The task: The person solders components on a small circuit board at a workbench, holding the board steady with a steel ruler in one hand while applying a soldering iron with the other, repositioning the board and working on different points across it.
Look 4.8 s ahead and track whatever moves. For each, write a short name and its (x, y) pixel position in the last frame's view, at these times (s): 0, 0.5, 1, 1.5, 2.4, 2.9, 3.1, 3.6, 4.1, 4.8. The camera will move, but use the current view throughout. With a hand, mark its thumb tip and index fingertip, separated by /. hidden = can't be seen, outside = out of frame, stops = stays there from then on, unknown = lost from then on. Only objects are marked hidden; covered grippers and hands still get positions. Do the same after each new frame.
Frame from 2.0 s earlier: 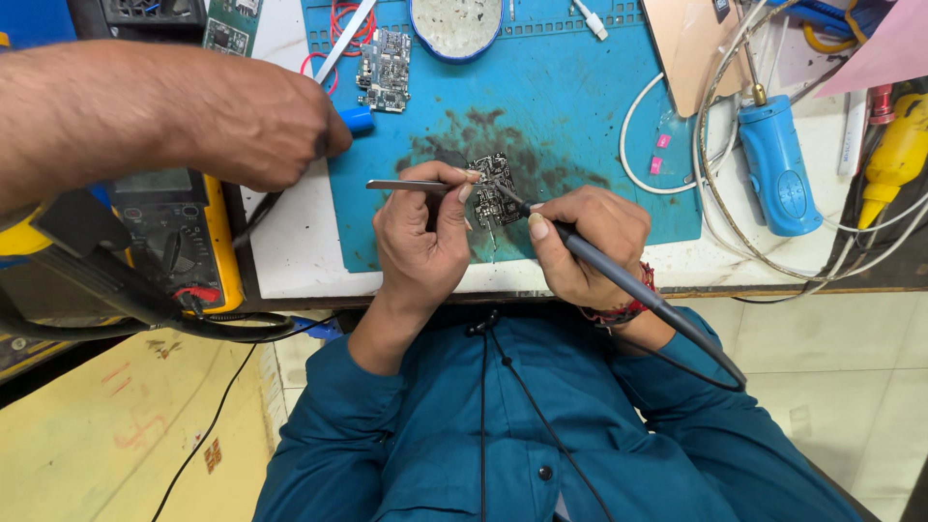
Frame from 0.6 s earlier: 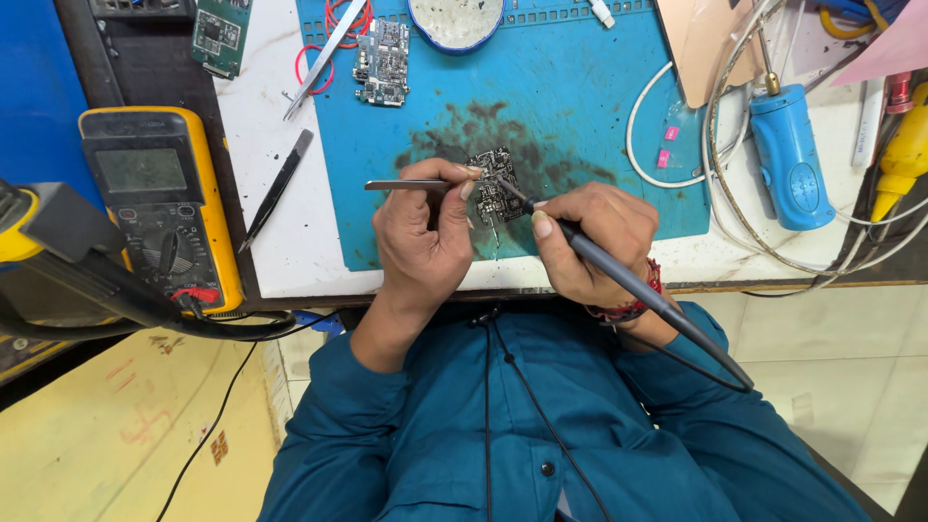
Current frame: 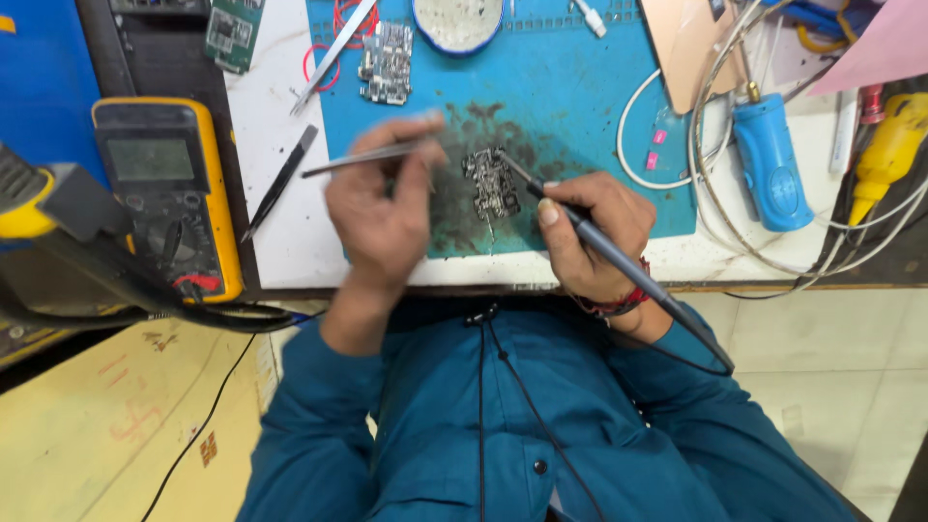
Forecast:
flat steel tweezers: (370, 157) (387, 43) (379, 40) (416, 173) (427, 186) stops
left hand: (430, 145)/(424, 117) (429, 38)/(423, 20) (421, 29)/(418, 14) (457, 172)/(456, 162) (467, 178)/(461, 170) stops
right hand: (549, 198)/(556, 192) (534, 196)/(546, 188) (538, 197)/(549, 189) (557, 196)/(570, 187) (542, 202)/(556, 211) (543, 202)/(556, 211) (543, 203)/(556, 210) (544, 204)/(557, 211) (547, 206)/(560, 213) (540, 208)/(555, 207)

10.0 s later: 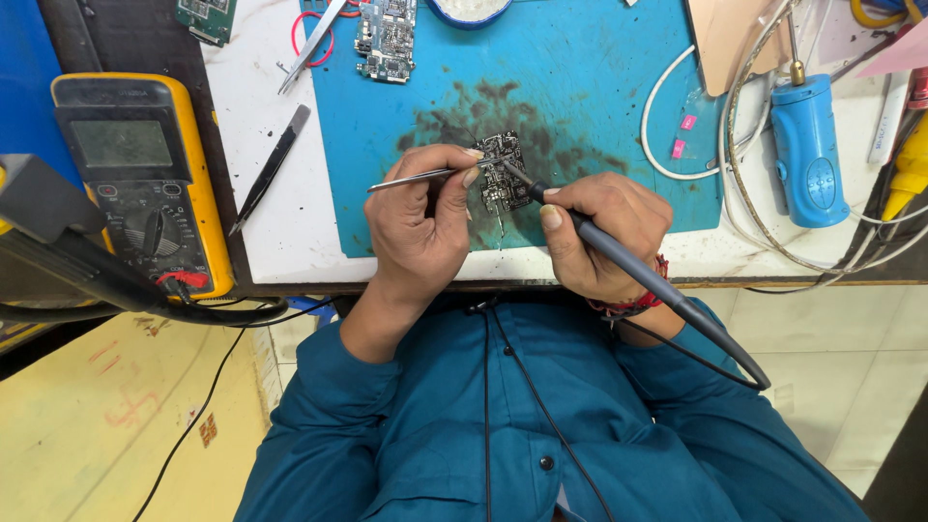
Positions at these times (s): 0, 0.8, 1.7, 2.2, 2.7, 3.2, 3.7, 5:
grey soldering iron: (605, 245) (549, 203) (605, 248) stops
right hand: (547, 200)/(561, 199) (506, 209)/(523, 158) (546, 207)/(557, 201) stops

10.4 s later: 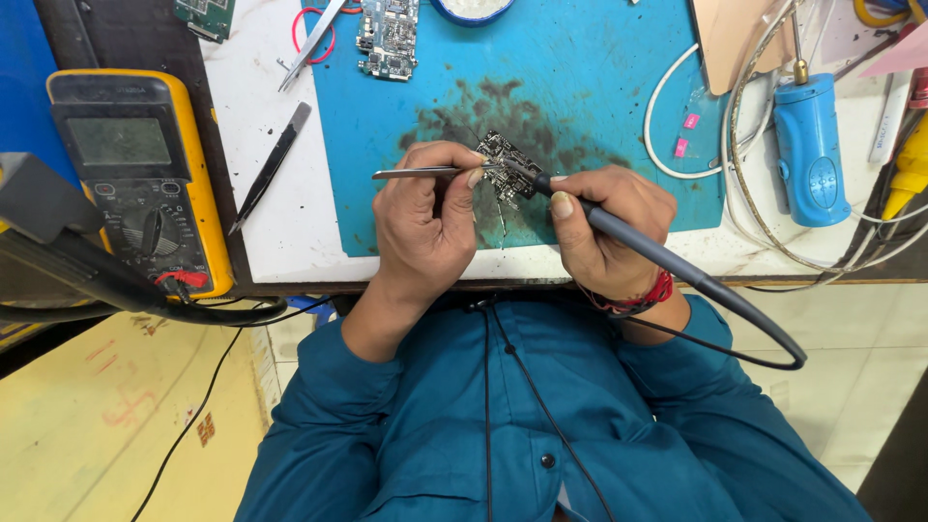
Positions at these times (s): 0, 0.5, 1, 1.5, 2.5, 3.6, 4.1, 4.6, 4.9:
grey soldering iron: (624, 233) (607, 243) (622, 233) (623, 232) (622, 230) (597, 250) (592, 259) stops
right hand: (560, 189)/(567, 185) (550, 200)/(560, 193) (558, 187)/(565, 186) (557, 188)/(564, 187) (558, 188)/(565, 187) (546, 217)/(562, 196) (536, 215)/(542, 205) stops

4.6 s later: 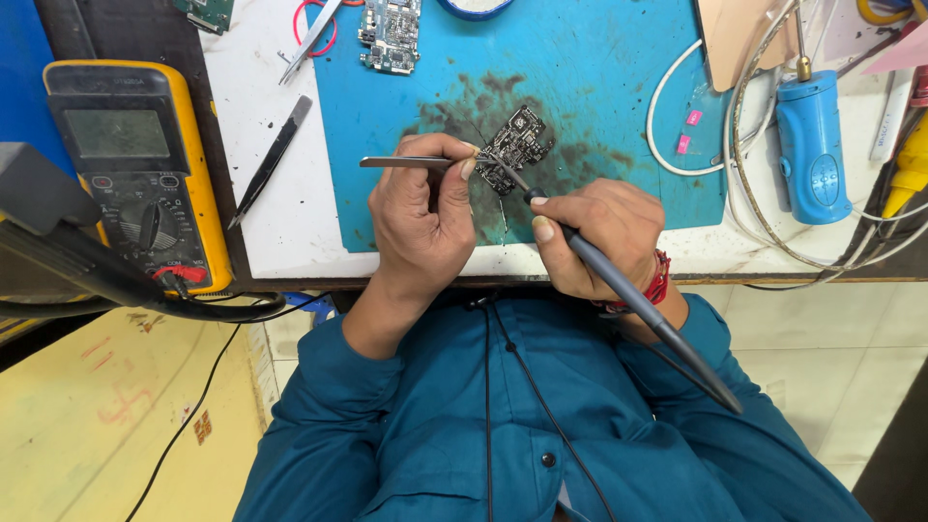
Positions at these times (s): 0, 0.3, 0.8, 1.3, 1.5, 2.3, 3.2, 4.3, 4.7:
grey soldering iron: (593, 258) (592, 258) (589, 257) (590, 259) (590, 259) (586, 257) (560, 195) (605, 246) (605, 246)
right hand: (539, 213)/(544, 204) (537, 213)/(544, 204) (532, 213)/(539, 201) (537, 212)/(541, 206) (535, 212)/(542, 203) (534, 213)/(540, 204) (533, 174)/(545, 136) (548, 200)/(558, 194) (548, 199)/(559, 194)

